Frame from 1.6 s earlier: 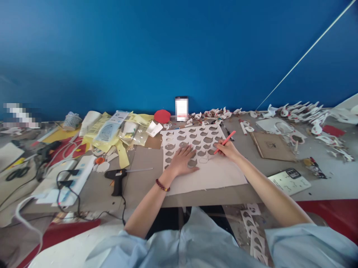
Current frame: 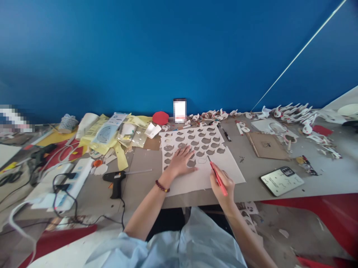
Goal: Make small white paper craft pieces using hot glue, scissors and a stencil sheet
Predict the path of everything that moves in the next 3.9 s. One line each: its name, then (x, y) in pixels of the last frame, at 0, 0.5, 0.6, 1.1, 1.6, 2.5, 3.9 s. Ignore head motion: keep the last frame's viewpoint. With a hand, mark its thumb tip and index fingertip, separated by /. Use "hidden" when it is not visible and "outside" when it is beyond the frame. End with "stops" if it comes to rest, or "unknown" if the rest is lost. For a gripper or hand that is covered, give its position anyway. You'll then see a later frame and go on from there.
red utility knife: (219, 179) (216, 178) (216, 178) (212, 178) (211, 178) (211, 181) (235, 162)
right hand: (214, 173)/(211, 163) (212, 173)/(209, 163) (211, 173)/(209, 163) (209, 172)/(206, 162) (208, 171)/(206, 163) (208, 174)/(206, 166) (225, 160)/(222, 155)

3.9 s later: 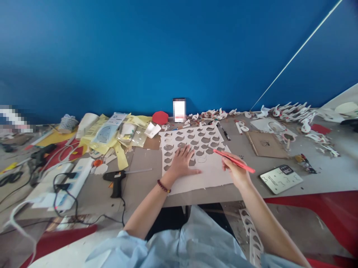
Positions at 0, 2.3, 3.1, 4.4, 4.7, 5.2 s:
red utility knife: (234, 160) (216, 138) stops
right hand: (224, 159)/(221, 153) (207, 140)/(211, 145) (206, 141)/(210, 145) (208, 139)/(211, 143) stops

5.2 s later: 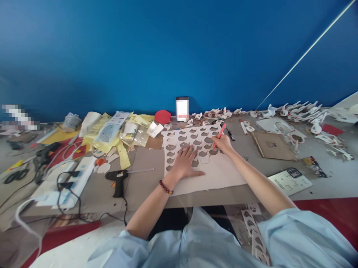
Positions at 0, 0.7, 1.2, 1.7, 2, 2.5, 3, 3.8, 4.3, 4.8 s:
red utility knife: (219, 136) (236, 135) (235, 155) (233, 157) stops
right hand: (213, 139)/(215, 143) (224, 129)/(227, 139) (222, 156)/(222, 156) (220, 158)/(218, 157) (219, 158)/(217, 157) stops

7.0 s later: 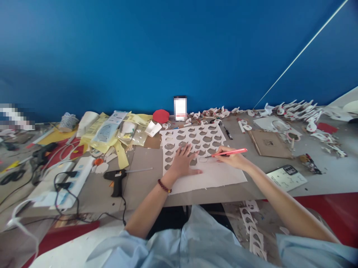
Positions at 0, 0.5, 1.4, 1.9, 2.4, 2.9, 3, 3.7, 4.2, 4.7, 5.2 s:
red utility knife: (230, 153) (229, 152) (216, 145) (229, 143) (219, 140) (214, 141) stops
right hand: (216, 157)/(217, 157) (215, 157)/(216, 157) (210, 154)/(212, 154) (215, 149)/(213, 147) (204, 143)/(213, 148) (203, 144)/(211, 148) (203, 144)/(210, 148) (203, 144)/(209, 148) stops

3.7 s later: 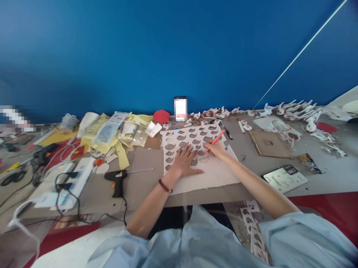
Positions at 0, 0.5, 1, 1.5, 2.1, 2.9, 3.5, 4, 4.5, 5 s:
red utility knife: (215, 141) (214, 141) (212, 141) (213, 140) (213, 140) (218, 138) (233, 137) (214, 143) (215, 145) (214, 146)
right hand: (204, 144)/(210, 148) (205, 146)/(209, 149) (204, 146)/(208, 149) (205, 145)/(208, 149) (206, 144)/(209, 148) (209, 141)/(213, 144) (219, 133)/(220, 137) (213, 141)/(216, 129) (214, 139)/(210, 149) (213, 143)/(213, 151)

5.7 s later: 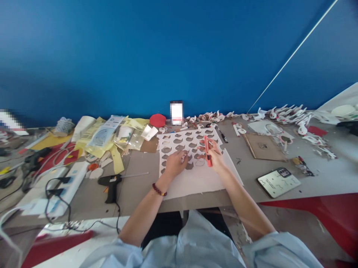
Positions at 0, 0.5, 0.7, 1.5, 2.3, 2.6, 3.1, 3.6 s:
red utility knife: (208, 151) (227, 143) (236, 147) hidden (226, 151) stops
left hand: (186, 156)/(188, 154) (196, 170)/(196, 159) (197, 169)/(196, 158) (199, 173)/(197, 158) (198, 172)/(196, 156) stops
right hand: (207, 152)/(207, 139) (228, 146)/(223, 138) (236, 147)/(233, 141) (217, 147)/(212, 144) (198, 162)/(195, 157) (196, 162)/(194, 157) (195, 162)/(192, 156) (195, 161)/(191, 155)

